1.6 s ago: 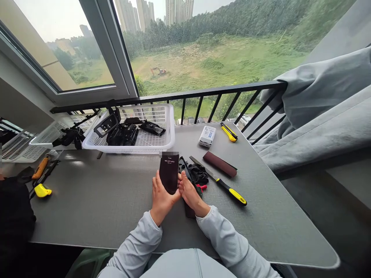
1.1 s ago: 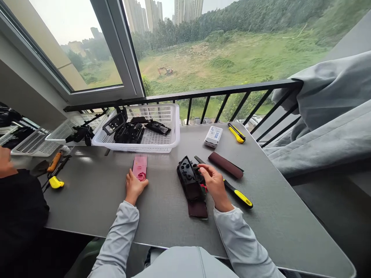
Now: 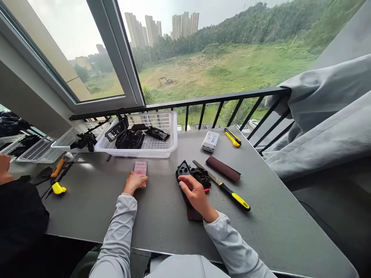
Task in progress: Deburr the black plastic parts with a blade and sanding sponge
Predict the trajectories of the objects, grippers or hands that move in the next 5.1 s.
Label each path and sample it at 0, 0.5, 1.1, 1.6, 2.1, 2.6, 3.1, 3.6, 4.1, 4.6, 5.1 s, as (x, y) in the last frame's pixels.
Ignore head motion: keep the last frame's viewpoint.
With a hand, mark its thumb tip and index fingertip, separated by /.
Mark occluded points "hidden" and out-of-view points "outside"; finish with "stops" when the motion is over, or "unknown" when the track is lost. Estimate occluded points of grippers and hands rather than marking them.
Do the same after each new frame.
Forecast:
smartphone: (140, 171) (167, 177) (165, 177) (165, 178) (137, 176) (128, 173) stops
black plastic frame panel: (185, 178) (188, 182) (188, 182) (188, 182) (188, 182) (187, 182) (188, 180) (186, 176) (175, 179) (174, 180) (173, 185)
small black deburring tool: (201, 177) (201, 177) (201, 177) (201, 177) (201, 177) (201, 177) (201, 177) (197, 174) (194, 171) (199, 175) (193, 173)
left hand: (148, 179)/(140, 172) (164, 173)/(161, 176) (159, 171)/(160, 176) unknown
right hand: (178, 183)/(177, 179) (163, 189)/(166, 182) (163, 191)/(167, 186) (161, 201)/(164, 183) (167, 199)/(164, 189) (187, 181)/(190, 171) (188, 179)/(189, 170) (188, 175)/(191, 161) (191, 178)/(187, 170) (188, 194)/(186, 178) (199, 177)/(193, 172)

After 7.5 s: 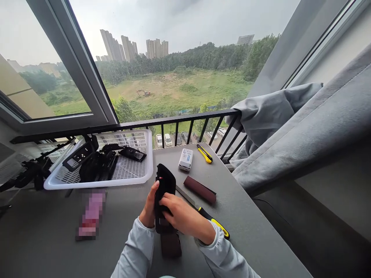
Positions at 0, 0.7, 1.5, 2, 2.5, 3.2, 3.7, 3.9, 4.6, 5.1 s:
black plastic frame panel: (164, 198) (167, 202) (165, 202) (169, 205) (166, 213) (158, 208) (161, 209) (164, 211) (165, 222) (161, 219)
small black deburring tool: (168, 210) (174, 193) (181, 198) (176, 198) (180, 200) (174, 255) (175, 224) (173, 225) (179, 208) (177, 221)
left hand: (159, 181)/(166, 184) (164, 183)/(168, 179) (163, 185)/(167, 182) (162, 181)/(175, 186) (157, 195)/(171, 191) (147, 191)/(165, 198) (153, 194)/(162, 193) (152, 195)/(166, 194) (159, 212)/(163, 198) (158, 208)/(160, 200)
right hand: (166, 205)/(157, 205) (167, 189)/(160, 185) (177, 197)/(169, 197) (169, 192)/(161, 187) (173, 197)/(163, 191) (175, 244)/(161, 254) (171, 222)/(165, 218) (164, 224)/(161, 213) (175, 202)/(170, 191) (171, 215)/(164, 212)

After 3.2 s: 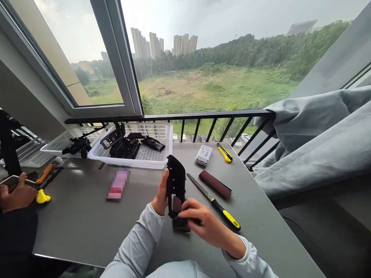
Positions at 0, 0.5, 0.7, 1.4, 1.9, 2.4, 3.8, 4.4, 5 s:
black plastic frame panel: (176, 185) (178, 187) (181, 189) (180, 198) (176, 195) (177, 195) (176, 184) stops
small black deburring tool: (187, 222) (190, 200) (188, 200) (194, 190) (191, 199) (194, 183) (201, 173) (201, 177) (195, 180)
left hand: (168, 170)/(182, 180) (173, 173)/(180, 176) (171, 174)/(183, 177) (177, 187)/(180, 180) (175, 185)/(177, 182) (189, 203)/(184, 191) (186, 185)/(181, 176) (184, 180)/(182, 175) (179, 171)/(180, 169)
right hand: (188, 215)/(176, 218) (186, 197)/(181, 194) (181, 198)/(178, 190) (191, 184)/(187, 175) (186, 194)/(180, 191) (192, 180)/(186, 177) (195, 171)/(190, 169) (196, 171)/(190, 167) (191, 174)/(186, 170)

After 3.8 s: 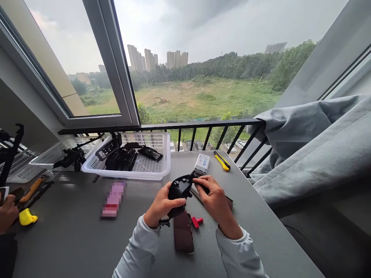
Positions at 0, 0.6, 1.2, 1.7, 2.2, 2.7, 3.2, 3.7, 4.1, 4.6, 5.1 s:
black plastic frame panel: (177, 198) (178, 198) (178, 196) (176, 194) (176, 196) (176, 197) (169, 193) (176, 196) (179, 196) stops
small black deburring tool: (201, 185) (202, 190) (196, 193) (188, 202) (193, 205) (193, 209) (193, 200) (195, 200) (202, 196) (198, 193) (198, 194)
left hand: (187, 200)/(181, 189) (185, 194)/(182, 188) (179, 184)/(179, 181) (174, 178)/(177, 178) (177, 178)/(178, 176) (174, 176)/(176, 179) (164, 174)/(169, 177) (170, 176)/(176, 177) (177, 180)/(180, 181) (179, 182)/(180, 184) (178, 182)/(180, 185)
right hand: (195, 183)/(190, 180) (197, 183)/(190, 179) (191, 186)/(186, 183) (182, 197)/(173, 193) (184, 199)/(178, 198) (185, 201)/(178, 200) (190, 193)/(183, 191) (190, 196)/(180, 190) (198, 186)/(194, 181) (193, 188)/(186, 181) (193, 190)/(189, 185)

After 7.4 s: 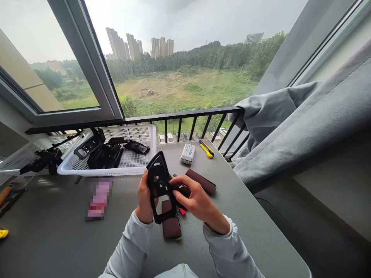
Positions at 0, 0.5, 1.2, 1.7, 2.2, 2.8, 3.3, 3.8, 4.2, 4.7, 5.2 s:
black plastic frame panel: (161, 187) (157, 185) (162, 188) (161, 188) (165, 188) (154, 184) (164, 190) (167, 193) stops
small black deburring tool: (180, 192) (178, 197) (174, 201) (169, 182) (177, 189) (176, 192) (186, 191) (188, 186) (186, 193) (187, 197) (188, 187)
left hand: (149, 168)/(156, 172) (144, 167)/(151, 174) (158, 171)/(159, 171) (162, 172)/(162, 179) (162, 172)/(164, 178) (146, 169)/(151, 170) (153, 171)/(165, 173) (154, 171)/(173, 175) (152, 172)/(172, 176) stops
right hand: (174, 190)/(170, 184) (173, 194)/(167, 190) (166, 194)/(158, 192) (167, 190)/(156, 182) (170, 185)/(163, 180) (173, 192)/(167, 192) (178, 181)/(173, 179) (181, 178)/(179, 175) (179, 184)/(175, 183) (178, 184)/(176, 183) (183, 180)/(179, 177)

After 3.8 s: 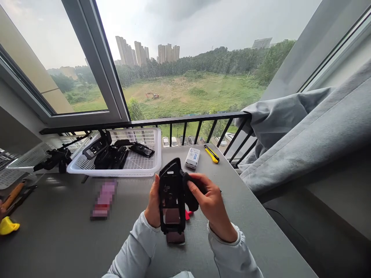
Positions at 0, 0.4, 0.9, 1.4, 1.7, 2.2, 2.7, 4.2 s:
black plastic frame panel: (172, 195) (171, 195) (169, 196) (169, 197) (168, 193) (169, 193) (173, 197) (164, 191)
small black deburring tool: (193, 190) (191, 197) (192, 201) (193, 190) (190, 198) (193, 193) (195, 189) (182, 197)
left hand: (159, 173)/(178, 178) (157, 174)/(176, 179) (155, 175)/(174, 180) (158, 175)/(173, 178) (157, 173)/(168, 176) (164, 174)/(172, 177) (174, 179)/(175, 185) (151, 169)/(158, 176)
right hand: (186, 181)/(184, 179) (183, 187)/(180, 186) (183, 187)/(181, 187) (188, 183)/(184, 180) (182, 192)/(177, 192) (187, 185)/(183, 183) (192, 183)/(184, 183) (179, 193)/(171, 190)

